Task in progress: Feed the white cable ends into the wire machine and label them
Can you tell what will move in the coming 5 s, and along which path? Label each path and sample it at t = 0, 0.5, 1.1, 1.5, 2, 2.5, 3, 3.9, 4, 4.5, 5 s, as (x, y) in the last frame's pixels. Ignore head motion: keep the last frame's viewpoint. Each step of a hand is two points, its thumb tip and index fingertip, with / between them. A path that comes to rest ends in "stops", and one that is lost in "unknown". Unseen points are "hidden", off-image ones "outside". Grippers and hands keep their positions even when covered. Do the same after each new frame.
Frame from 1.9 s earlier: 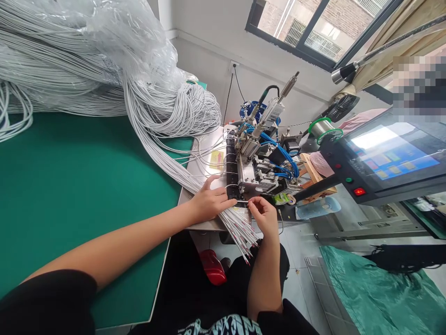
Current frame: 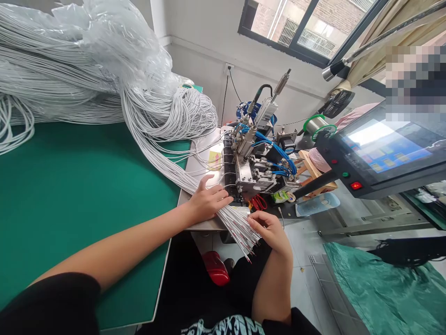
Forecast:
white cable: (241, 214) (241, 203) (241, 200) (238, 198) (238, 199) (237, 198) (232, 185) hidden hidden hidden hidden
right hand: (249, 221)/(248, 224) (250, 201)/(249, 203) (248, 198)/(248, 202) (246, 197)/(247, 204) (246, 198)/(247, 204) (245, 198)/(248, 205) (254, 202)/(251, 209) (249, 200)/(249, 205) (249, 199)/(248, 203) stops

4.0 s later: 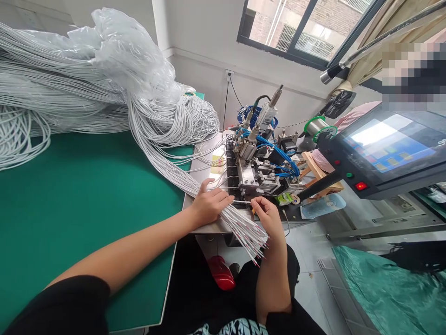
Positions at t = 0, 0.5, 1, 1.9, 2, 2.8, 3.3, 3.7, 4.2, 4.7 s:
white cable: hidden hidden hidden hidden hidden (251, 223) (247, 210) (244, 207) (243, 205) (240, 200)
left hand: (225, 200)/(232, 199) (226, 201)/(232, 204) (227, 202)/(232, 205) (221, 205)/(233, 201) (221, 204)/(233, 201) (228, 202)/(236, 204) (231, 209)/(236, 211) (227, 207)/(228, 210) (225, 206)/(233, 205) (223, 204)/(233, 202)
right hand: (252, 202)/(252, 206) (251, 199)/(250, 202) (251, 200)/(249, 205) (249, 200)/(250, 206) (248, 201)/(250, 207) (261, 228)/(260, 234) (259, 207)/(257, 209) (256, 202)/(251, 202) (253, 204)/(250, 204) (249, 199)/(250, 206)

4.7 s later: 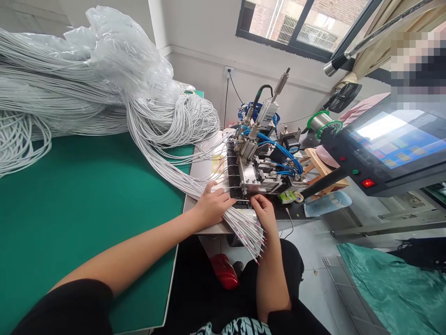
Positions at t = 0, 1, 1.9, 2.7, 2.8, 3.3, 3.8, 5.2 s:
white cable: (242, 200) (237, 190) hidden hidden hidden hidden hidden hidden
right hand: (251, 198)/(252, 205) (255, 199)/(255, 208) (259, 205)/(257, 213) (257, 206)/(255, 213) (257, 205)/(255, 213) (257, 206)/(255, 213) (256, 205)/(255, 214) (259, 213)/(259, 217)

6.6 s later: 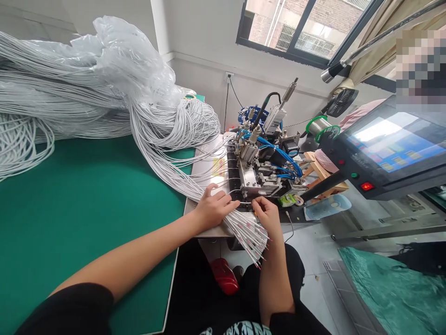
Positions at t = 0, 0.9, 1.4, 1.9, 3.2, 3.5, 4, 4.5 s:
white cable: (245, 204) (241, 204) (237, 191) hidden hidden hidden hidden hidden
white cable: hidden hidden (255, 226) (252, 213) (241, 203) (241, 203) (236, 191) hidden
right hand: (253, 202)/(254, 208) (253, 203)/(253, 211) (264, 229)/(262, 233) (264, 214)/(262, 217) (252, 203)/(253, 210) (251, 203)/(253, 210) (264, 217)/(261, 223) (258, 227)/(261, 233)

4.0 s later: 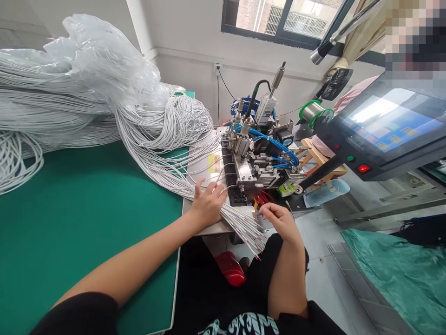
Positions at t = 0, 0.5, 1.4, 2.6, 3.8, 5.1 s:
white cable: hidden (247, 215) (245, 204) (240, 198) stops
left hand: (221, 200)/(228, 194) (226, 201)/(236, 200) (227, 203)/(232, 206) (223, 202)/(234, 200) stops
right hand: (262, 208)/(260, 215) (257, 219)/(260, 225) (258, 201)/(258, 204) (249, 196)/(252, 203) (249, 197)/(251, 203) (263, 208)/(260, 213)

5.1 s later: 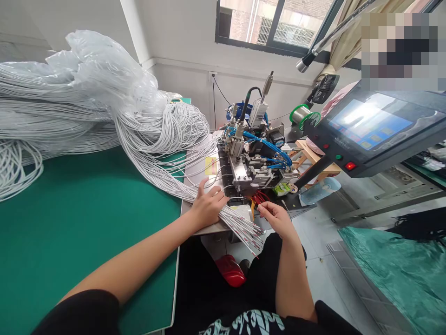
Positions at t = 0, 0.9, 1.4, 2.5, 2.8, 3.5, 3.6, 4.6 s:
white cable: hidden (238, 211) (239, 194) (238, 197) (237, 197) hidden hidden hidden
white cable: hidden hidden hidden hidden hidden (252, 219) (253, 220) (243, 206)
left hand: (220, 203)/(228, 201) (224, 201)/(229, 200) (222, 198)/(232, 193) (218, 204)/(233, 198) (219, 200)/(231, 199) (221, 200)/(232, 201) (224, 201)/(234, 202) (229, 210)/(231, 209)
right hand: (259, 206)/(257, 211) (245, 215)/(245, 219) (249, 192)/(249, 196) (245, 195)/(247, 202) (245, 195)/(248, 202) (262, 228)/(262, 233) (263, 226)/(263, 232) (257, 203)/(257, 206)

